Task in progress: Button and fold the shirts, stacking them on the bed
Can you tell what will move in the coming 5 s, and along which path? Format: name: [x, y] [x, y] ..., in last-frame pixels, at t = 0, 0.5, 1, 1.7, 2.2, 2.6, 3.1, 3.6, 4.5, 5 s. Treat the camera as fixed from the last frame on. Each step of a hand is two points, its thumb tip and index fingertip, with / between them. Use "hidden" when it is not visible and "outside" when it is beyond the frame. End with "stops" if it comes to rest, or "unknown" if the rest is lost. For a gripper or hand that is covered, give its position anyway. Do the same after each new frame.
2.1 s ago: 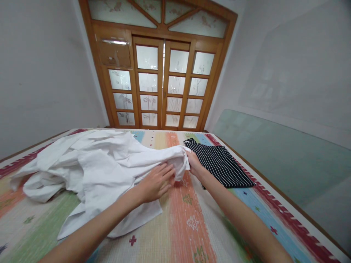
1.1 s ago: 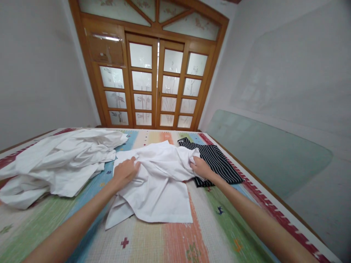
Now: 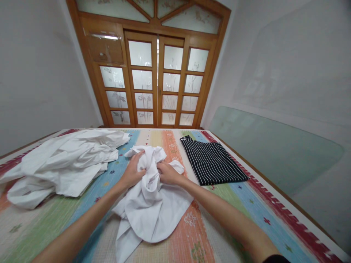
white long-sleeved shirt: [151, 194] [142, 180] [150, 186] [149, 189] [150, 190] [152, 188] [153, 188] [155, 189] [152, 188] [152, 193]
left hand: [144, 169]/[144, 152] [109, 162]/[109, 150] unknown

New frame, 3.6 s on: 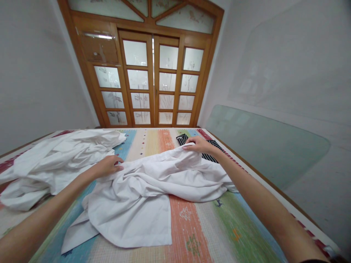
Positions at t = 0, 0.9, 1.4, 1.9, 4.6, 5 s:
white long-sleeved shirt: [151, 186] [148, 185] [148, 190] [154, 174] [157, 169] [155, 171]
left hand: [122, 167]/[123, 166] [118, 148]/[116, 149] [125, 167]/[119, 168] [128, 134]/[129, 134] unknown
right hand: [184, 149]/[186, 148] [181, 153]/[186, 154] [193, 160]/[193, 157] [175, 133]/[178, 132] [201, 158]/[201, 163] [190, 166]/[186, 162]

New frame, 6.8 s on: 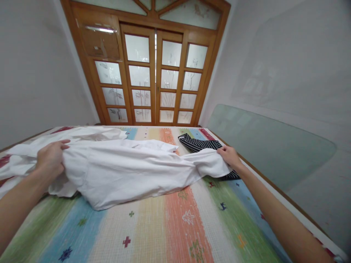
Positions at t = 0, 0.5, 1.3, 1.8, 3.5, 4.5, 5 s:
white long-sleeved shirt: [134, 169] [131, 175] [135, 184] [138, 179] [139, 189] [136, 190] [136, 192]
left hand: [69, 148]/[69, 141] [83, 142]/[80, 135] [158, 173]/[154, 157] [158, 152]/[155, 152] [144, 135]/[153, 140] [142, 141]/[144, 139] [141, 140]/[139, 138]
right hand: [217, 151]/[219, 155] [202, 185]/[209, 184] [180, 185]/[192, 195] [202, 152]/[205, 156] [170, 171]/[170, 178] [157, 149]/[163, 155] [158, 144]/[156, 146]

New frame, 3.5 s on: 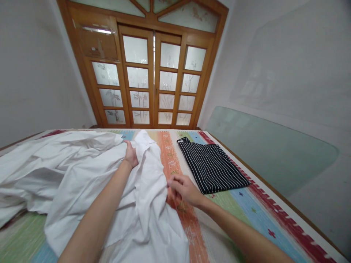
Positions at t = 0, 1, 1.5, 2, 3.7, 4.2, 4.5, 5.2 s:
left hand: [140, 140]/[150, 145] [139, 146]/[141, 144] [137, 145]/[135, 142] [136, 147]/[132, 142] [128, 148]/[126, 144] [129, 148]/[127, 144] [132, 148]/[130, 144] [141, 144]/[147, 146]
right hand: [168, 182]/[168, 189] [155, 156]/[160, 161] [155, 150]/[154, 152] [153, 158]/[158, 162] [212, 139]/[220, 141] [226, 144]/[231, 150] [226, 152]/[234, 151] [173, 153]/[172, 152]

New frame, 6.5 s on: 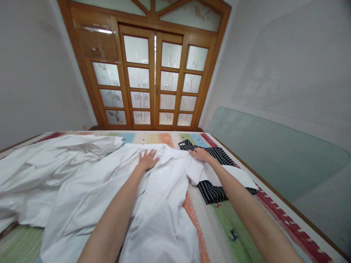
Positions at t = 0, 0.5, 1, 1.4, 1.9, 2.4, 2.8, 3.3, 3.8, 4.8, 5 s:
white long-sleeved shirt: [141, 199] [144, 199] [145, 198] [144, 199] [146, 195] [144, 197] [145, 199] [138, 204] [148, 208] [152, 211] [152, 211]
left hand: [158, 158]/[157, 153] [172, 156]/[166, 148] [156, 147]/[157, 151] [154, 150]/[153, 147] [159, 147]/[159, 149] [156, 148]/[153, 141] [149, 192]/[148, 189] [72, 227]/[56, 218] [74, 216]/[64, 221] [93, 213]/[95, 201] [94, 213]/[99, 205]
right hand: [190, 153]/[193, 156] [198, 157]/[199, 159] [197, 157]/[204, 163] [197, 157]/[203, 163] [197, 159]/[204, 163] [201, 158]/[197, 159] [203, 171]/[200, 169] [194, 245]/[186, 242] [220, 201]/[220, 198] [225, 221]/[223, 221] [225, 223]/[222, 219]

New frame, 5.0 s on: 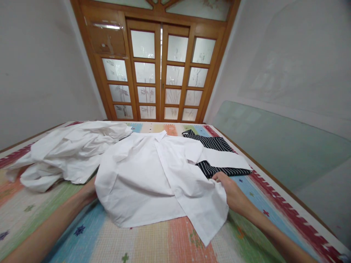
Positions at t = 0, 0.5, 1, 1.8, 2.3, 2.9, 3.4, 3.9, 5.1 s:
white long-sleeved shirt: [158, 177] [155, 180] [157, 182] [163, 184] [155, 181] [159, 179] [159, 178] [160, 176] [160, 173]
right hand: [216, 189]/[214, 186] [227, 192]/[223, 189] [223, 210]/[215, 211] [167, 175]/[169, 176] [141, 150]/[141, 149] [152, 145]/[152, 140] [156, 145]/[159, 142] [159, 143]/[155, 135] [160, 141]/[160, 137]

